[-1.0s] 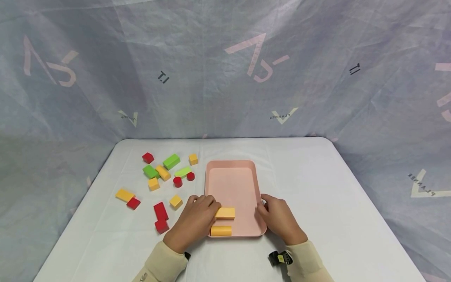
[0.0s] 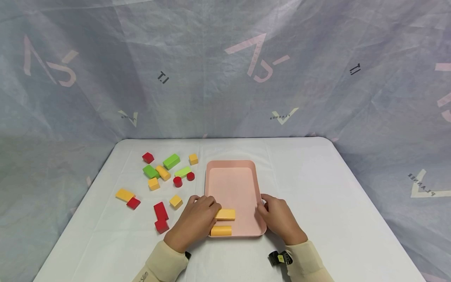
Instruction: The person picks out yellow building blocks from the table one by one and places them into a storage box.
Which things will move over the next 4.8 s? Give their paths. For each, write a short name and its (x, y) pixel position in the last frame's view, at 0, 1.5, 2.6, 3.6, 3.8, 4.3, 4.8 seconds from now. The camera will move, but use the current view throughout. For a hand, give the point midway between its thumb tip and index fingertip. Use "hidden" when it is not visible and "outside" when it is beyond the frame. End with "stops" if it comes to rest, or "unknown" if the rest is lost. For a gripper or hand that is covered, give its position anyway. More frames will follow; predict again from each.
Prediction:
left hand: (218, 215) (218, 216) (214, 210) (199, 204) (194, 204) (188, 205) (186, 203)

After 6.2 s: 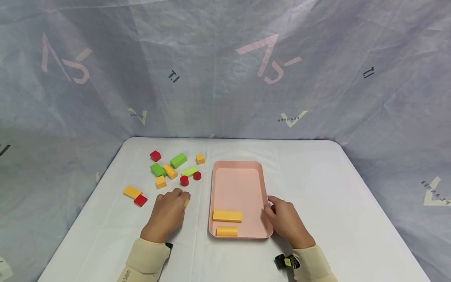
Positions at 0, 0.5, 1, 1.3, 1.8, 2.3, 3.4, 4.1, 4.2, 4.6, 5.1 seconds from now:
yellow cube: (186, 202) (186, 202) (187, 202) (187, 202) (189, 201) (189, 196) (194, 195) (198, 191) (198, 190) (201, 186) (212, 180)
left hand: (187, 204) (187, 205) (187, 205) (189, 206) (191, 204) (190, 201) (194, 198) (196, 190) (197, 189) (199, 186) (211, 180)

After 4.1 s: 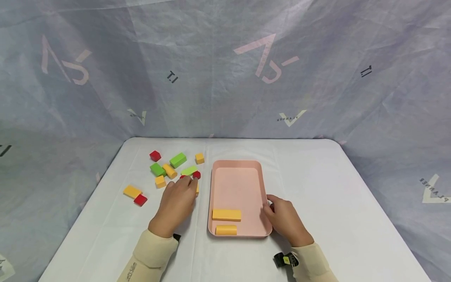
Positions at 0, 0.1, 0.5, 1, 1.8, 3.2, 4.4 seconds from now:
yellow cube: (197, 190) (197, 189) (200, 185) (211, 179) (220, 181) (225, 190) (226, 193)
left hand: (195, 189) (196, 188) (198, 186) (209, 179) (222, 183) (225, 191) (227, 197)

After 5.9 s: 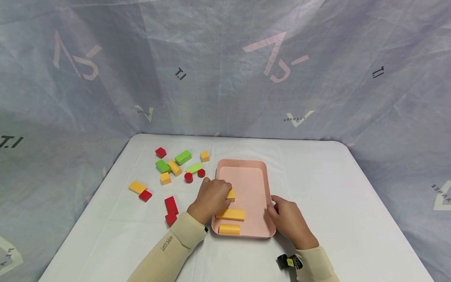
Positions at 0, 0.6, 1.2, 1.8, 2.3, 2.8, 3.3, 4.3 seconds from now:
left hand: (231, 198) (232, 192) (227, 184) (216, 176) (209, 172) (198, 169) (188, 167) (178, 168)

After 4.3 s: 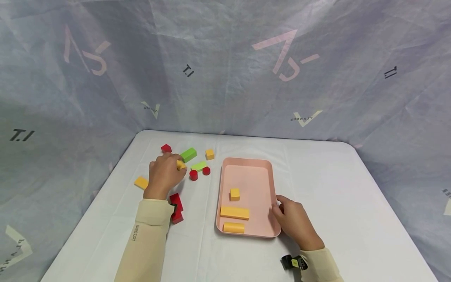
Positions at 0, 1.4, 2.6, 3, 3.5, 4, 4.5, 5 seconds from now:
yellow cube: (171, 175) (171, 175) (170, 175) (170, 175) (169, 173) (175, 170) (180, 168) (186, 167)
left hand: (184, 166) (172, 169) (170, 178) (170, 178) (170, 177) (174, 172) (180, 170) (187, 170)

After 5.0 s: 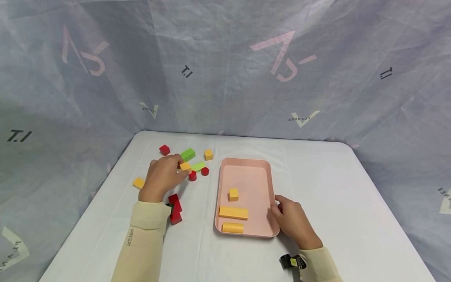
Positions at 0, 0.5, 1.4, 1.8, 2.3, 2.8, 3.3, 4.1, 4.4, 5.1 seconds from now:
yellow cube: (185, 168) (191, 169) (200, 169) (203, 171) (210, 174) (214, 178) (219, 181) (223, 185) (226, 187) (227, 193)
left hand: (186, 170) (192, 172) (200, 174) (204, 175) (210, 177) (214, 180) (218, 185) (222, 187) (225, 189) (229, 195)

